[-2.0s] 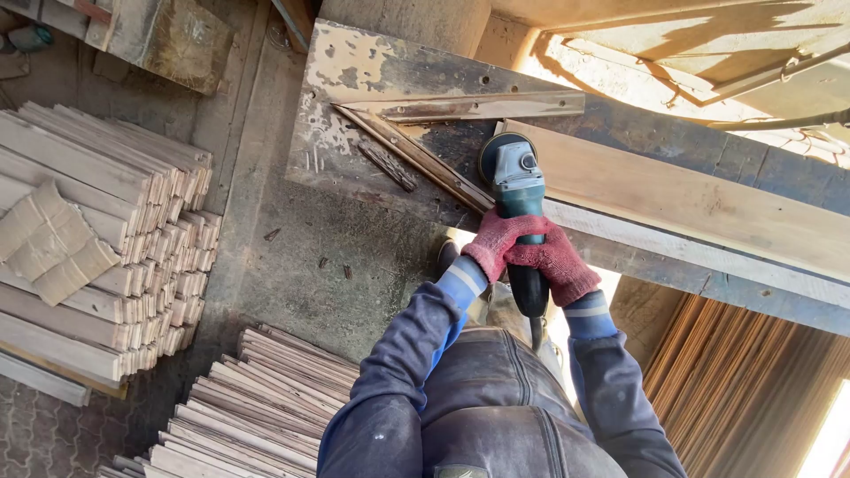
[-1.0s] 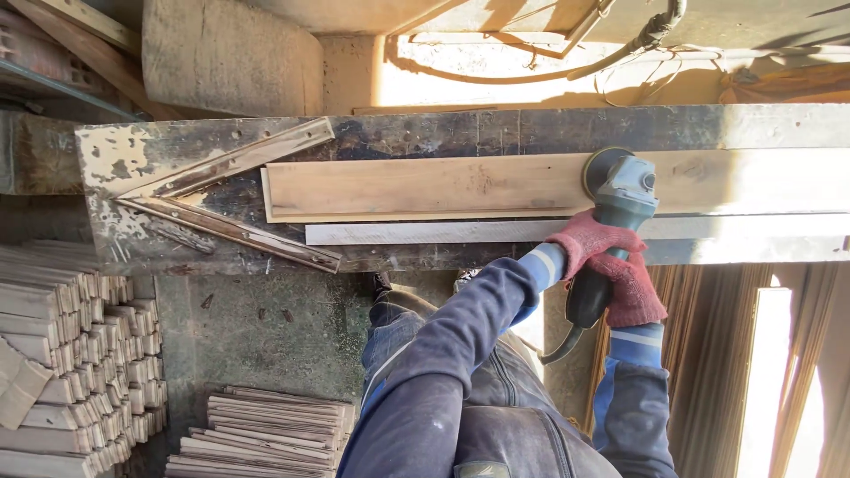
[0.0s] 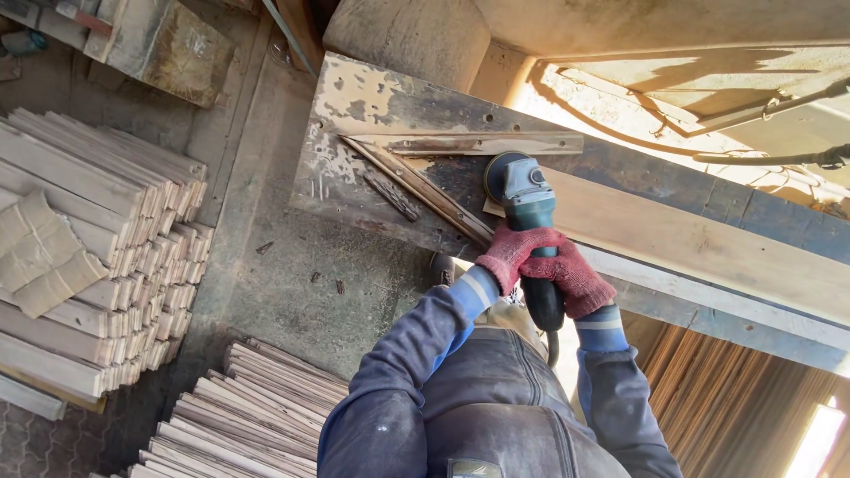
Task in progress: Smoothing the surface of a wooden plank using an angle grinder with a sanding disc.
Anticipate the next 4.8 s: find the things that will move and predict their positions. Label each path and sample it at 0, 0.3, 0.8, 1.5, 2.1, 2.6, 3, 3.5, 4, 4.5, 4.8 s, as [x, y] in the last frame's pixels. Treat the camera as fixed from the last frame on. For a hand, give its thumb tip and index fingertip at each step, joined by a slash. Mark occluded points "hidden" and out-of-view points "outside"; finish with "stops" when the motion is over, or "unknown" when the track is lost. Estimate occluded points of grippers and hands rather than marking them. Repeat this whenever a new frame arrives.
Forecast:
teal and black angle grinder with sanding disc: [531, 228] [556, 229] [561, 234] [573, 239] [656, 265] [822, 334] [734, 288] [570, 228] [635, 242] [768, 311] [688, 258]
left hand: [567, 238]/[543, 226] [586, 246]/[567, 231] [586, 247]/[567, 235] [601, 266]/[586, 247] [663, 283]/[643, 263] [841, 364]/[813, 338] [758, 310]/[731, 286] [599, 241]/[579, 222] [656, 257]/[632, 239] [794, 337]/[772, 322] [708, 275]/[686, 253]
right hand: [513, 277]/[518, 256] [529, 268]/[544, 252] [531, 274]/[543, 256] [544, 279]/[553, 265] [640, 312]/[647, 292] [797, 352]/[811, 340] [711, 316]/[724, 299] [546, 273]/[553, 253] [613, 288]/[617, 269] [753, 339]/[749, 314] [667, 296]/[676, 278]

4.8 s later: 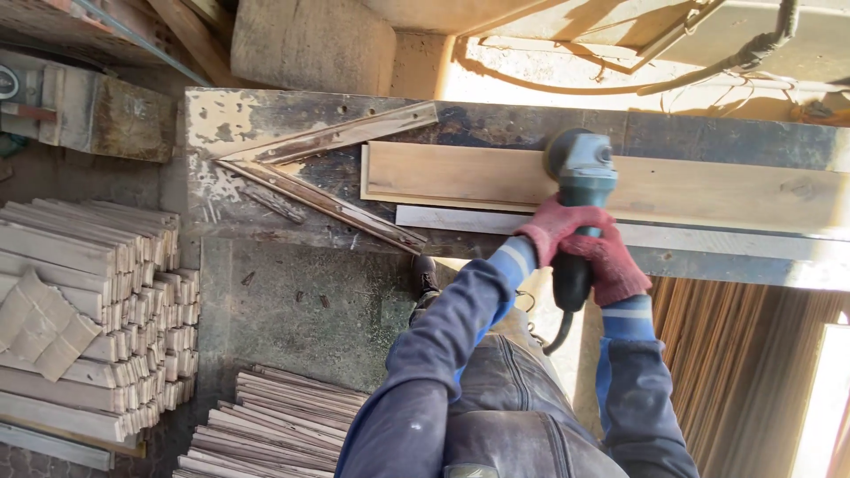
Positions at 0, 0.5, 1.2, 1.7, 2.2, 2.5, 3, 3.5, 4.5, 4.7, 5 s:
teal and black angle grinder with sanding disc: [580, 207] [538, 190] [480, 206] [700, 246] [653, 244] [540, 237] [400, 229] [586, 235] [568, 243] [500, 237] [458, 228]
left hand: [610, 219]/[593, 200] [573, 201]/[554, 185] [509, 209]/[484, 200] [725, 271]/[702, 248] [676, 267]/[661, 245] [567, 246]/[550, 226] [431, 231]/[422, 218] [613, 252]/[598, 230] [600, 258]/[578, 237] [534, 248]/[514, 232] [490, 232]/[474, 219]
right hand: [556, 251]/[563, 230] [511, 237]/[519, 212] [463, 260]/[468, 229] [672, 280]/[687, 266] [627, 281]/[638, 268] [516, 287]/[521, 267] [372, 282]/[381, 254] [557, 283]/[564, 270] [549, 292]/[553, 278] [483, 293]/[488, 277] [443, 280]/[447, 243]

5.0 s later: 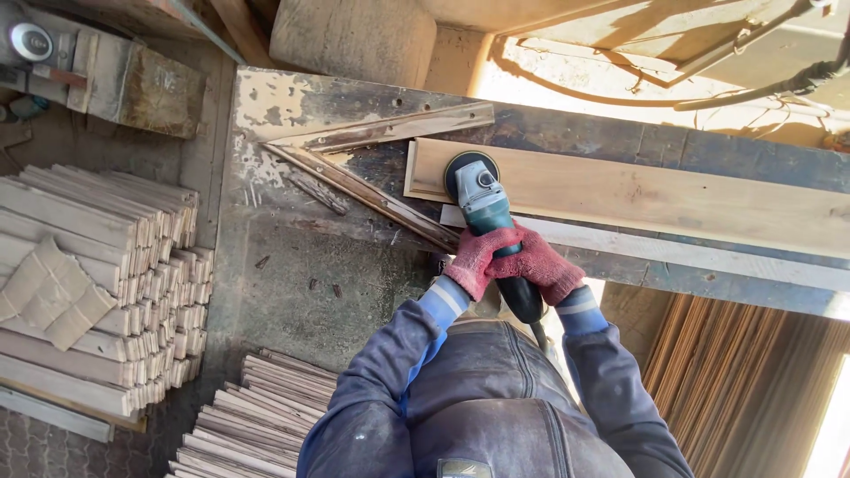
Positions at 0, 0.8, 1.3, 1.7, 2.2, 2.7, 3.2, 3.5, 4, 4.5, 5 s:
teal and black angle grinder with sanding disc: [491, 226] [579, 224] [553, 207] [586, 211] [682, 220] [577, 207] [517, 203] [657, 221] [724, 259] [529, 228] [431, 229]
left hand: [523, 232]/[505, 218] [608, 235]/[590, 217] [577, 216]/[558, 201] [619, 225]/[598, 208] [703, 259]/[703, 230] [605, 220]/[581, 203] [550, 206]/[521, 199] [678, 234]/[657, 214] [751, 283]/[731, 262] [560, 236]/[540, 220] [462, 235]/[452, 225]
right hand: [476, 276]/[481, 239] [557, 271]/[561, 256] [532, 257]/[537, 243] [562, 261]/[567, 246] [652, 252]/[662, 239] [556, 258]/[562, 239] [502, 247]/[506, 221] [629, 264]/[639, 246] [697, 287]/[707, 275] [520, 276]/[521, 257] [419, 278]/[422, 255]

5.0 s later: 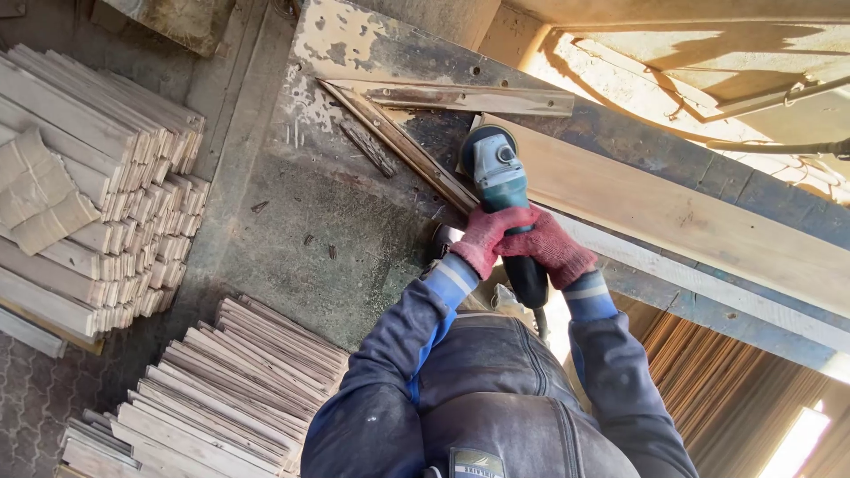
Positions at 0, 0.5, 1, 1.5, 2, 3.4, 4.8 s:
teal and black angle grinder with sanding disc: [506, 204] [558, 223] [757, 278] [778, 266] [795, 253] [807, 263] [832, 279]
left hand: [536, 219]/[521, 206] [585, 237]/[558, 224] [764, 295]/[743, 272] [793, 288]/[770, 263] [792, 268]/[761, 243] [821, 291]/[791, 261] outside/[838, 286]
right hand: [490, 254]/[495, 231] [545, 266]/[552, 234] [731, 316]/[738, 303] [751, 309]/[758, 293] [786, 301]/[792, 284] [793, 292]/[798, 280] [800, 299]/[810, 290]

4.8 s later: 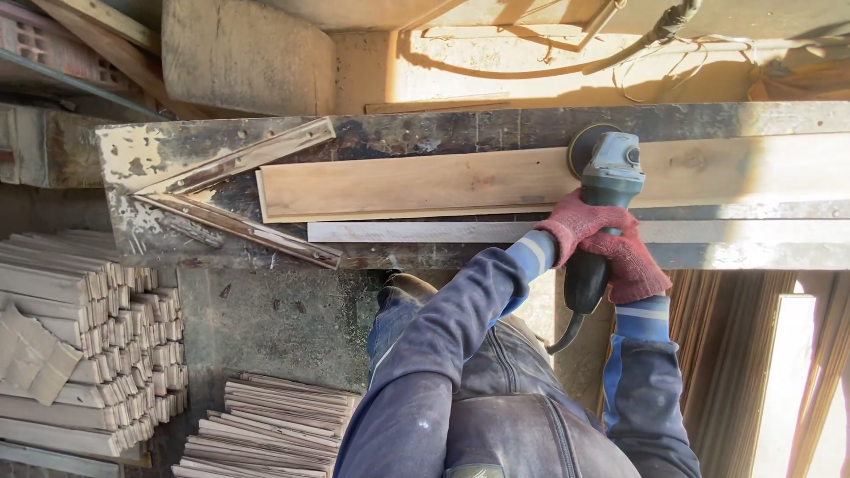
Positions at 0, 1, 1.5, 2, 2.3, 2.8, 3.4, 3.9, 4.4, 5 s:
teal and black angle grinder with sanding disc: [602, 206] [375, 229] [337, 224] [440, 219] [572, 231] [629, 258] [451, 230] [521, 223] [617, 229] [352, 234]
left hand: [644, 226]/[622, 206] [397, 234]/[391, 217] [368, 226]/[363, 216] [468, 227]/[441, 210] [595, 245]/[566, 226] [651, 275]/[644, 258] [477, 230]/[462, 217] [551, 227]/[530, 210] [655, 246]/[634, 223] [384, 233]/[372, 217]
right hand: [578, 236]/[589, 223] [366, 269]/[372, 255] [318, 270]/[323, 251] [417, 257]/[426, 225] [556, 265]/[562, 240] [601, 285]/[610, 273] [434, 273]/[438, 252] [501, 269]/[508, 252] [596, 258]/[614, 243] [350, 285]/[348, 262]

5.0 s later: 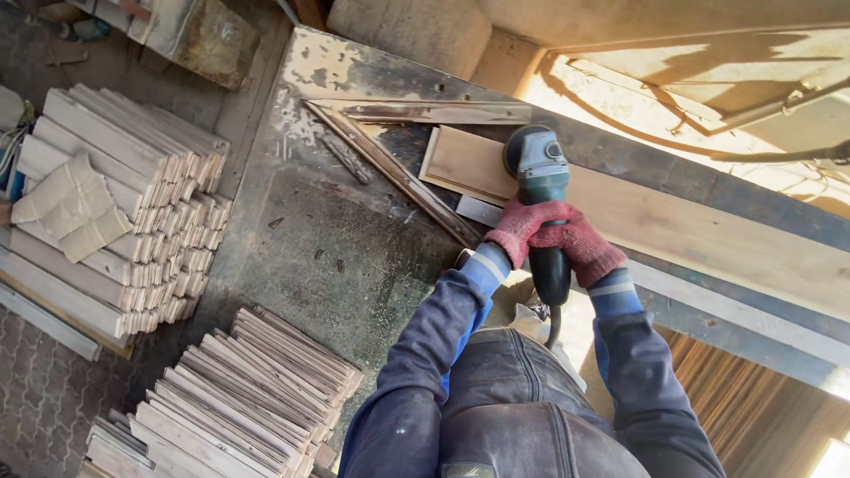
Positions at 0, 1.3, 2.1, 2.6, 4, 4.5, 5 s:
teal and black angle grinder with sanding disc: [545, 202] outside [607, 238] [741, 297] [588, 227] [553, 218] [604, 217]
left hand: [581, 214]/[556, 194] outside [642, 251]/[611, 236] [771, 321]/[746, 292] [625, 239]/[601, 221] [589, 225]/[567, 214] [634, 225]/[620, 217]
right hand: [531, 250]/[531, 228] [822, 352]/[840, 333] [595, 289]/[597, 262] [715, 323]/[723, 316] [579, 276]/[579, 263] [545, 263]/[541, 245] [627, 277]/[630, 260]

